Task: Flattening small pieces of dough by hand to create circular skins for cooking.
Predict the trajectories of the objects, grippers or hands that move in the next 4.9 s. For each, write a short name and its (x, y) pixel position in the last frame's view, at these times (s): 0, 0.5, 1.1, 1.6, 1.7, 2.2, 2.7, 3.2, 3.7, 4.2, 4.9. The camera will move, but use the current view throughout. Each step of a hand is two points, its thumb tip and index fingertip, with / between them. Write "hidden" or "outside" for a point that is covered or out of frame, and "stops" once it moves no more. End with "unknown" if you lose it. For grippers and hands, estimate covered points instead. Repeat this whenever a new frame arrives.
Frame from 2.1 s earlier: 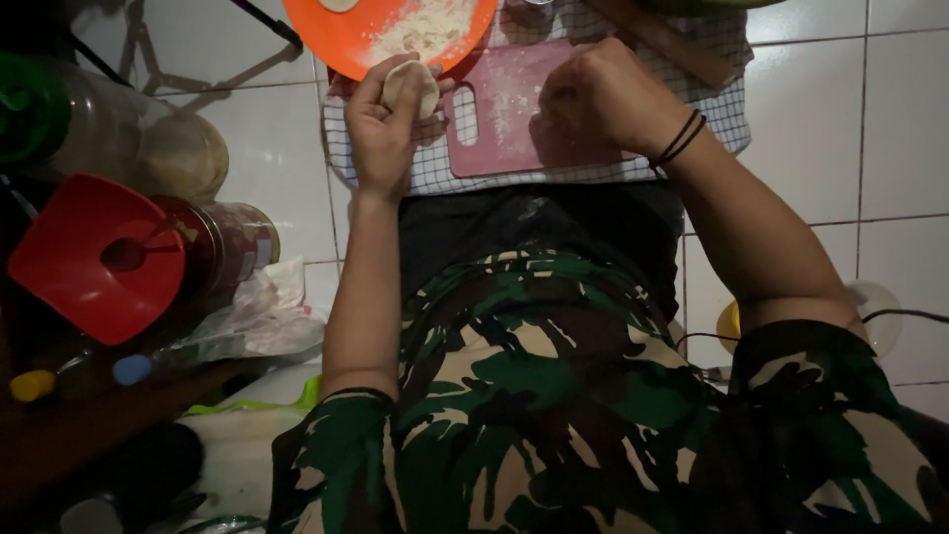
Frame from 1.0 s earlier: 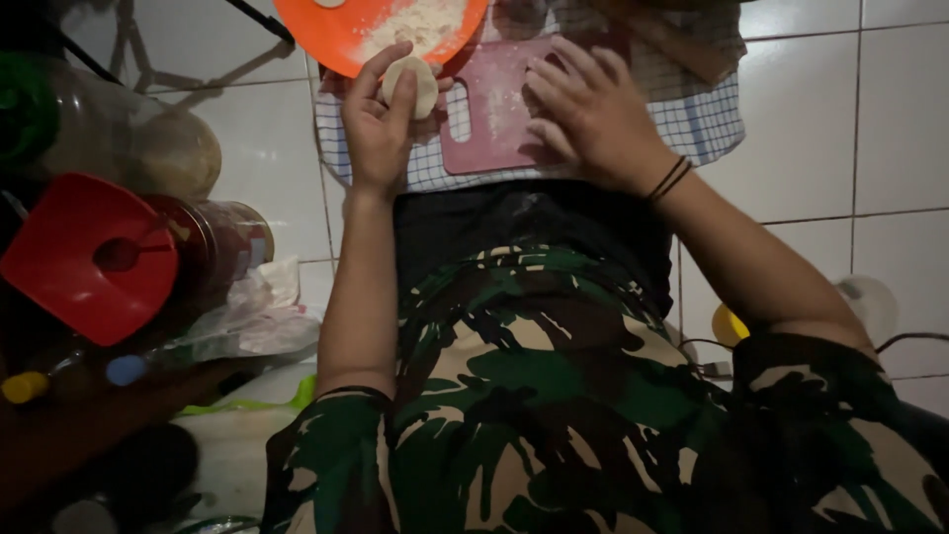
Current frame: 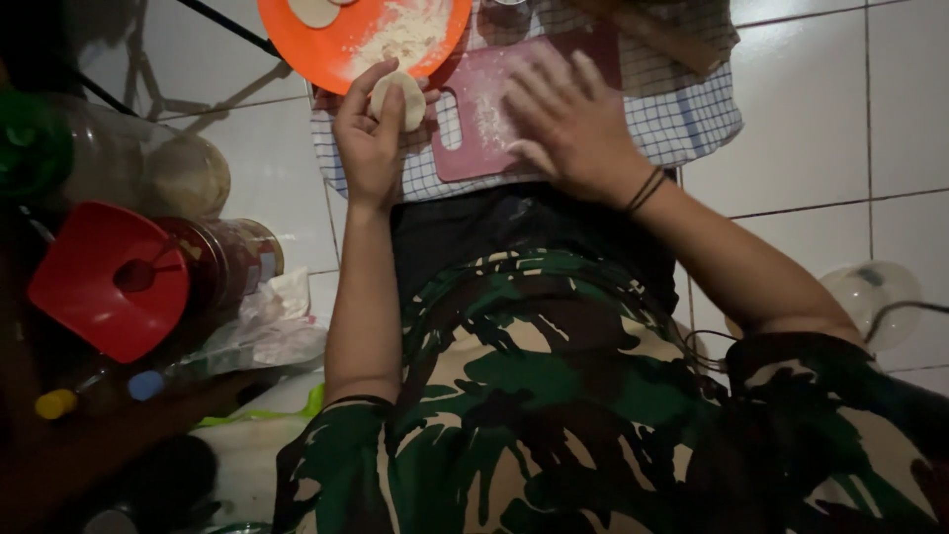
round flat dough piece: (397, 101) (397, 97) (397, 101) (386, 103) (377, 98) (351, 94) (340, 96) (410, 91) (514, 85) (535, 58) (539, 85)
left hand: (398, 92)/(394, 61) (397, 87)/(393, 59) (396, 91)/(393, 64) (376, 91)/(375, 61) (363, 89)/(361, 58) (328, 102)/(315, 60) (325, 105)/(325, 68) (376, 95)/(403, 67) (447, 63)/(504, 61) (515, 83)/(519, 37) (529, 76)/(533, 64)
right hand: (513, 150)/(505, 83) (535, 195)/(542, 125) (525, 194)/(524, 124) (495, 165)/(490, 102) (499, 150)/(494, 104) (422, 48)/(412, 27) (401, 56)/(413, 54) (440, 4)/outside (513, 120)/(502, 86) (525, 77)/(538, 34) (528, 82)/(530, 77)

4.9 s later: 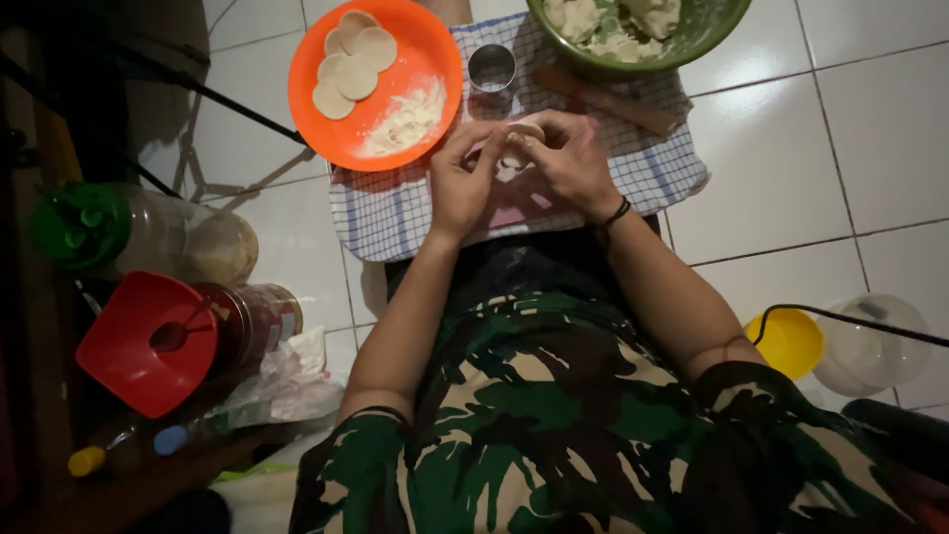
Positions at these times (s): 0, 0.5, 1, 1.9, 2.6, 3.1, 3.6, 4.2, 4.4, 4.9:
left hand: (508, 135)/(511, 126) (499, 126)/(500, 124) (492, 128)/(492, 124) (500, 133)/(497, 129) (513, 139)/(508, 143) (506, 127)/(502, 131) (496, 124)/(497, 121) (506, 139)/(498, 116) (502, 130)/(501, 118) (513, 142)/(502, 129)
right hand: (508, 140)/(510, 136) (523, 141)/(515, 120) (524, 129)/(522, 128) (516, 145)/(516, 133) (522, 158)/(520, 150) (519, 151)/(518, 146) (521, 168)/(515, 123) (521, 150)/(517, 126) (521, 142)/(516, 129) (525, 142)/(521, 135)

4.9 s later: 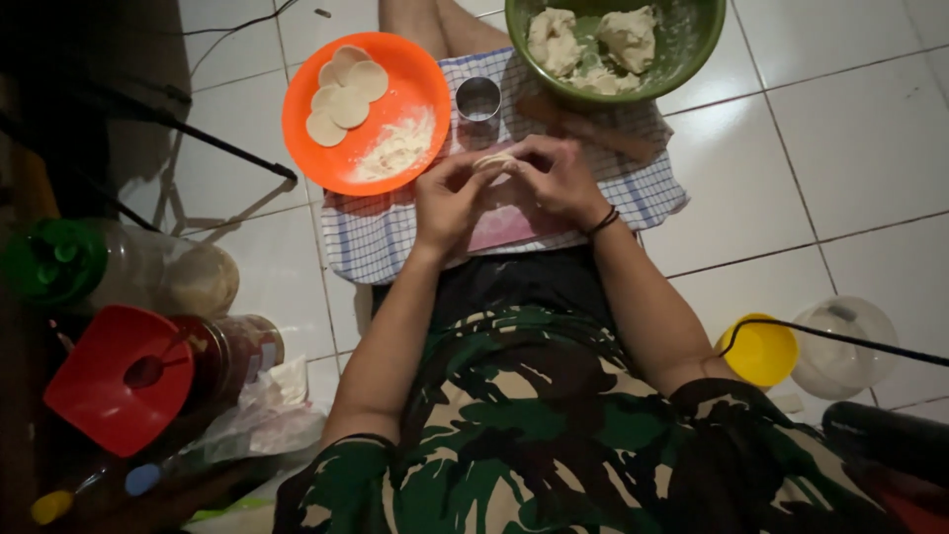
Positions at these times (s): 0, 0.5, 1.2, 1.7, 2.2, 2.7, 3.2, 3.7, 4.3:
left hand: (498, 167)/(487, 155) (492, 162)/(480, 151) (483, 155)/(476, 147) (494, 158)/(481, 148) (489, 156)/(485, 151) (489, 163)/(480, 150) (504, 162)/(487, 142) (507, 160)/(498, 144) (515, 180)/(508, 161)

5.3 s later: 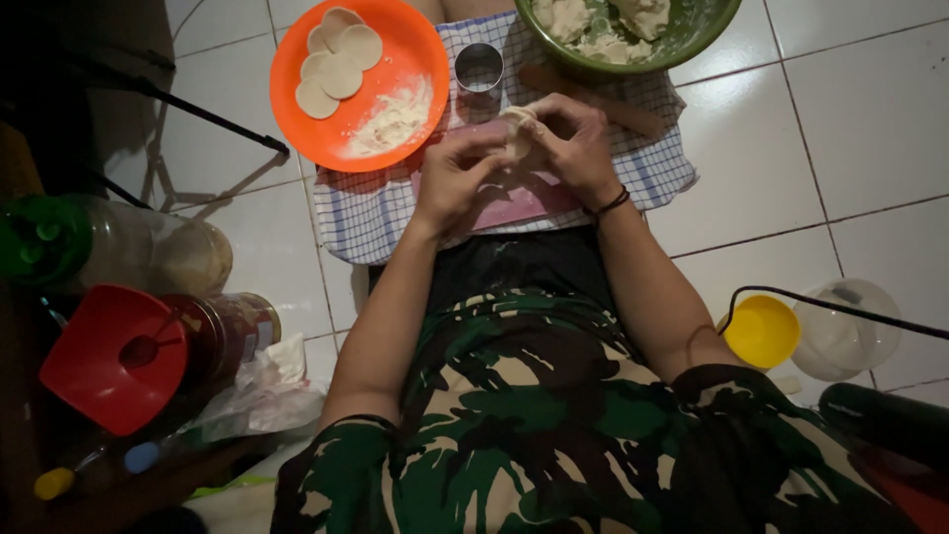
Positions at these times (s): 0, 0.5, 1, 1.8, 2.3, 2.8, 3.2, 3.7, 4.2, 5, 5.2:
left hand: (505, 164)/(508, 140) (505, 136)/(497, 123) (498, 135)/(496, 130) (515, 158)/(502, 123) (517, 180)/(514, 127) (512, 173)/(519, 158) (508, 161)/(509, 151) (506, 158)/(509, 143) (502, 153)/(491, 127) (507, 140)/(499, 115) (499, 137)/(494, 118)
right hand: (524, 129)/(519, 117) (516, 136)/(515, 133) (509, 135)/(506, 127) (528, 121)/(526, 116) (528, 120)/(526, 112) (523, 131)/(516, 121) (519, 135)/(512, 119) (521, 131)/(517, 115) (517, 152)/(506, 119) (506, 152)/(502, 129) (504, 149)/(502, 129)

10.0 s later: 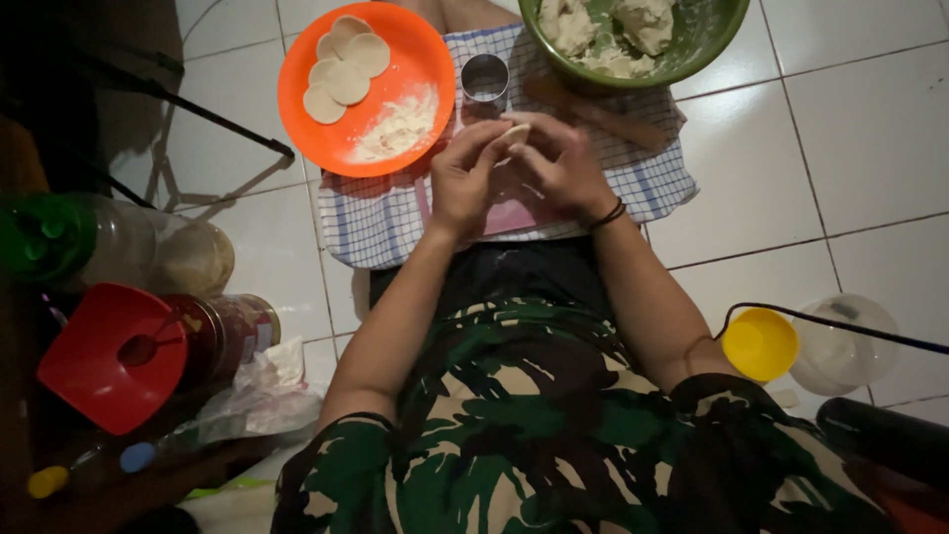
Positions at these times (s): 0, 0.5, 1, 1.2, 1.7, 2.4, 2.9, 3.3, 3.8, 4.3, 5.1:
right hand: (510, 154)/(505, 125) (520, 145)/(512, 137) (524, 141)/(511, 132) (528, 136)/(520, 114) (525, 145)/(512, 124) (511, 171)/(509, 96) (516, 167)/(506, 102) (515, 164)/(512, 94) (521, 163)/(510, 101) (511, 169)/(511, 98) (515, 173)/(503, 104)

